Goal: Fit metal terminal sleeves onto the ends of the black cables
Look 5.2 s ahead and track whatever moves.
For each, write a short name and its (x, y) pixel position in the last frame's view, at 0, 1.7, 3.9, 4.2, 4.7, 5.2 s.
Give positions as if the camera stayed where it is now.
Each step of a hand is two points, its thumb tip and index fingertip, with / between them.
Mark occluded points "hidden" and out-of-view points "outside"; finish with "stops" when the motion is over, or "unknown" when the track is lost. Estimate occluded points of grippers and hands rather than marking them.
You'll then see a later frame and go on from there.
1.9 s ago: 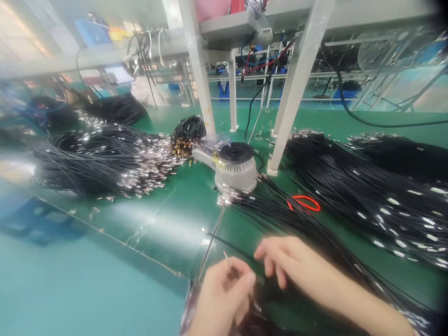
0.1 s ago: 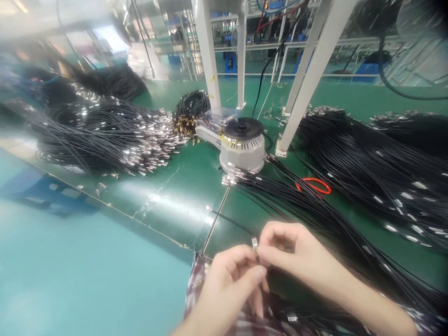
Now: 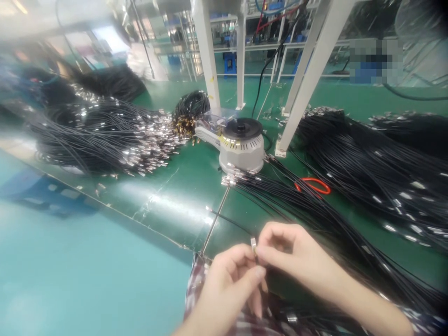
black cable with metal plug: hidden hidden (250, 252) (247, 259) (250, 243) (250, 249)
small piece of amber tape: hidden hidden (253, 248) (251, 252) (251, 237) (248, 241)

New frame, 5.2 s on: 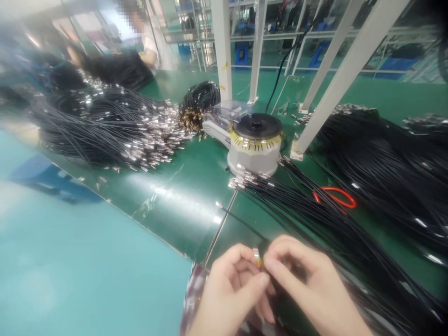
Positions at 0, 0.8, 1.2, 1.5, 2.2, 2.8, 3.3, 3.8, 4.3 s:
black cable with metal plug: (262, 273) (261, 280) (264, 292) (266, 298) (264, 297) (275, 314) (263, 300) (258, 303) (257, 303)
small piece of amber tape: (260, 263) (258, 266) (261, 272) (258, 273) (251, 276) (264, 301) (261, 293) (260, 300) (259, 297)
left hand: (271, 272)/(258, 271) (265, 270)/(268, 282) (272, 283)/(261, 293) (269, 284)/(270, 298) (250, 262)/(263, 276) (260, 287)/(276, 292) (256, 286)/(269, 286) (250, 287)/(252, 316) (252, 286)/(251, 317)
right hand: (265, 260)/(272, 281) (260, 262)/(272, 286) (264, 274)/(272, 293) (258, 278)/(267, 279) outside (277, 325)/outside (265, 303)/outside (269, 305)/outside (264, 298)/outside

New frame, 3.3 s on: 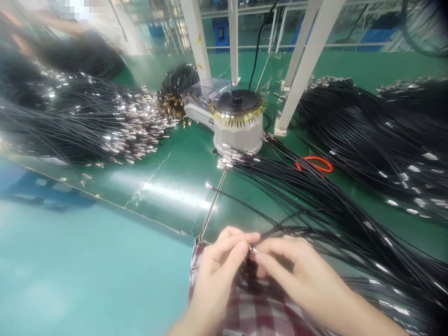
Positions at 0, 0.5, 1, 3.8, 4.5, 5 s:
black cable with metal plug: (252, 252) (248, 255) (246, 255) (249, 260) (252, 260) (227, 258)
left hand: (245, 241)/(256, 240) (240, 244)/(243, 265) (241, 243)/(242, 266) (251, 246)/(249, 276) (253, 245)/(250, 275) (220, 245)/(211, 263)

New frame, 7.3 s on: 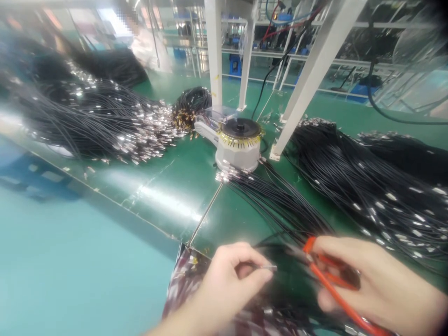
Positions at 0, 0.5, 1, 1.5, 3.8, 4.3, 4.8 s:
red-handled scissors: hidden (326, 293) (326, 302) (325, 303) hidden hidden (308, 189)
black cable with metal plug: (260, 268) (261, 280) (261, 285) (259, 284) hidden hidden (206, 229)
left hand: (269, 271)/(272, 278) (271, 286)/(271, 291) (276, 293)/(276, 302) (272, 292)/(273, 298) unknown

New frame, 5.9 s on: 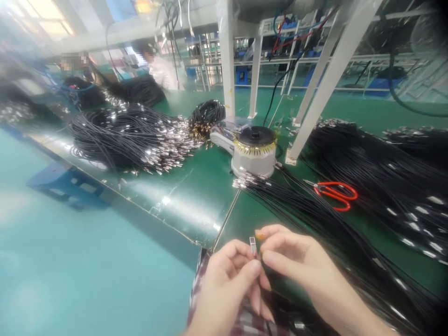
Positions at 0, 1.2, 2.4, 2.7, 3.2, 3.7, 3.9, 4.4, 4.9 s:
black cable with metal plug: (256, 263) (257, 265) (259, 266) (259, 268) (257, 265) (258, 268) (247, 260) (215, 265) hidden
black cable with metal plug: hidden hidden hidden hidden hidden hidden hidden (276, 210) (234, 244)
small piece of amber tape: (259, 234) (260, 234) (257, 228) (258, 229) (255, 214) (246, 224) hidden hidden hidden
left hand: (261, 259)/(254, 264) (256, 249)/(260, 264) (266, 258)/(258, 259) (265, 263)/(265, 276) (265, 260)/(254, 270) (262, 255)/(258, 273) (250, 249)/(251, 270) (216, 254)/(216, 266) (241, 230)/(247, 245)
right hand: (260, 254)/(266, 263) (265, 244)/(261, 262) (257, 247)/(264, 262) (256, 258)/(265, 270) (257, 235)/(254, 242) (254, 250)/(252, 254) (277, 216)/(276, 214) (281, 219)/(284, 227) (279, 282)/(280, 279)

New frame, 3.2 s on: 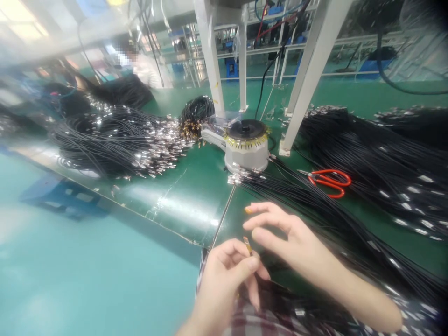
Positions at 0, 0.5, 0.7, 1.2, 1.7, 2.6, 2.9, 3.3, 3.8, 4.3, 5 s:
black cable with metal plug: (253, 260) (253, 264) (243, 256) (214, 264) hidden hidden hidden hidden hidden hidden hidden
black cable with metal plug: hidden hidden hidden (271, 203) (228, 242) (258, 261) (257, 262) (256, 260) (250, 260) stops
small piece of amber tape: (248, 210) (240, 221) hidden hidden hidden (259, 248) (256, 247) (253, 246) (253, 241) (248, 246) (248, 246)
left hand: (260, 255)/(251, 266) (256, 251)/(254, 269) (245, 246)/(248, 265) (214, 253)/(215, 264) (234, 227)/(242, 242) (263, 256)/(264, 274) (262, 255)/(263, 273) (262, 253)/(263, 270) (247, 242)/(258, 264) (250, 248)/(252, 263) (254, 250)/(256, 257)
right hand: (251, 231)/(249, 238) (249, 246)/(247, 251) (272, 209)/(271, 208) (276, 212)/(280, 219) (277, 274)/(278, 271) (262, 248)/(271, 236) (260, 244)/(272, 237) (254, 244)/(268, 236) (258, 233)/(263, 232) (252, 241)/(261, 257) (245, 239)/(254, 250)

